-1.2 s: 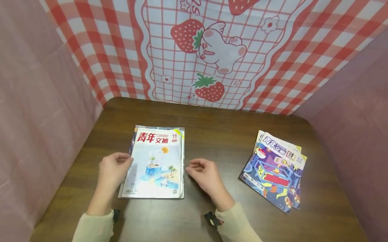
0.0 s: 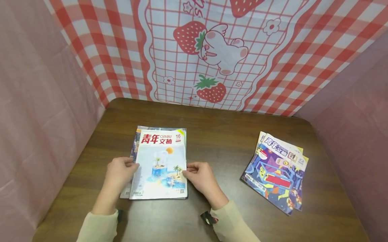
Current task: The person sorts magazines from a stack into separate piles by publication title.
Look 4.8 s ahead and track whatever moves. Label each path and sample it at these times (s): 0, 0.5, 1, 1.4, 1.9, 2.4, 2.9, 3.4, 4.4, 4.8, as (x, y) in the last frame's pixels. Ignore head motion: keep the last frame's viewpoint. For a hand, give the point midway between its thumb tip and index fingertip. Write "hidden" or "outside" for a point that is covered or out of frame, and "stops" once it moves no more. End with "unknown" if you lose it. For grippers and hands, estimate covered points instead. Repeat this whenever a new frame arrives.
white Youth Digest magazine with blue popsicle cover: (161, 163) (163, 163) (169, 162) (173, 161) (180, 158) (190, 155) (207, 154) (220, 154) (248, 160) (253, 162)
left hand: (140, 163) (144, 162) (150, 165) (153, 165) (161, 159) (171, 155) (186, 152) (201, 149) (228, 149) (233, 150)
right hand: (189, 168) (191, 168) (196, 166) (198, 165) (206, 162) (217, 161) (233, 161) (247, 164) (272, 172) (277, 175)

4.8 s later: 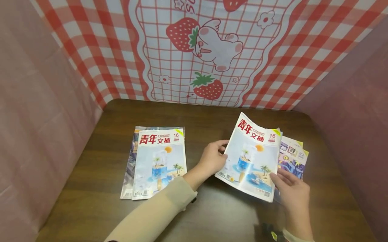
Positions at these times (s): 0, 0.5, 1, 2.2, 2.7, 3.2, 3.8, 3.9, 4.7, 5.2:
white Youth Digest magazine with blue popsicle cover: (252, 158) (265, 160) (273, 165) (282, 171) (278, 167) (244, 155) (226, 145) (226, 145) (224, 144) (223, 143)
left hand: (231, 148) (243, 147) (250, 150) (260, 155) (254, 151) (223, 147) (207, 141) (207, 140) (207, 140) (207, 144)
right hand: (277, 170) (288, 175) (297, 180) (305, 186) (300, 182) (269, 164) (249, 152) (248, 152) (246, 151) (244, 152)

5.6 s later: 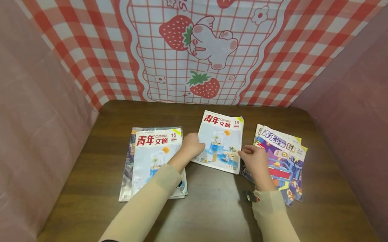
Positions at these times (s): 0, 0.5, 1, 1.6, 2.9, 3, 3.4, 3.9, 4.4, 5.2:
white Youth Digest magazine with blue popsicle cover: (158, 162) (158, 162) (158, 162) (158, 162) (158, 164) (158, 164) (158, 164) (159, 163) (162, 162) (168, 156)
left hand: (204, 140) (202, 139) (194, 146) (171, 156) (135, 169) (136, 170) (137, 170) (139, 171) (143, 170) (149, 162)
right hand: (244, 149) (245, 150) (234, 152) (213, 160) (186, 171) (186, 171) (186, 172) (187, 171) (188, 170) (194, 163)

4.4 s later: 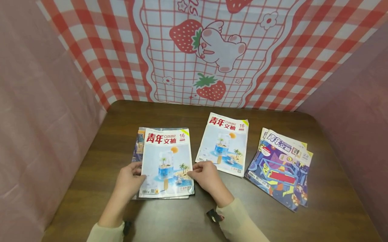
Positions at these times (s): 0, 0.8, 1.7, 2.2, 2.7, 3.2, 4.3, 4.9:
white Youth Digest magazine with blue popsicle cover: (167, 162) (174, 156) (200, 145) (215, 144) (226, 143) (229, 145) stops
left hand: (149, 169) (155, 161) (180, 148) (195, 143) (206, 139) (209, 137) (202, 140) (184, 143)
right hand: (193, 171) (200, 164) (226, 158) (238, 158) (248, 158) (249, 159) (250, 158) (228, 155)

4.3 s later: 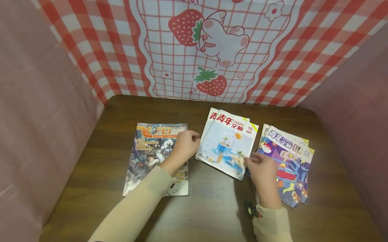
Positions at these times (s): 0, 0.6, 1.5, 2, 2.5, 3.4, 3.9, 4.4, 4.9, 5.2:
FEI fantasy magazine with orange title: (156, 157) (156, 157) (156, 157) (156, 157) (156, 157) (158, 159) (159, 156) (161, 148) (159, 146) (152, 144)
left hand: (202, 137) (183, 140) (150, 156) (130, 161) (134, 168) (136, 168) (138, 164) (138, 159) (136, 158) (130, 157)
right hand: (251, 155) (228, 153) (196, 167) (192, 168) (190, 168) (190, 167) (191, 167) (191, 165) (191, 158) (185, 154)

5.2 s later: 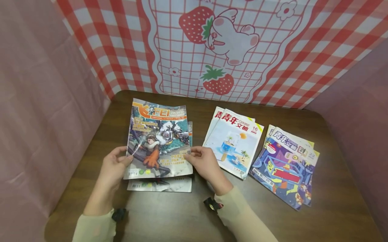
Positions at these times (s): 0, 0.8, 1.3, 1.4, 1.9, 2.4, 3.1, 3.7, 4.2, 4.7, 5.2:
FEI fantasy magazine with orange title: (159, 140) (136, 131) (132, 126) (132, 125) (133, 126) stops
FEI fantasy magazine with orange title: (161, 184) (161, 184) (161, 184) (161, 184) (161, 184) (161, 184) (161, 184) (161, 184) (161, 184) (161, 184) (166, 157)
left hand: (135, 152) (116, 145) (113, 138) (113, 137) (113, 134) (111, 136) (113, 142) (127, 148) (137, 168) (141, 171) (142, 171)
right hand: (190, 151) (171, 146) (164, 138) (163, 137) (160, 137) (160, 140) (168, 141) (177, 144) (191, 156) (195, 163) (195, 163)

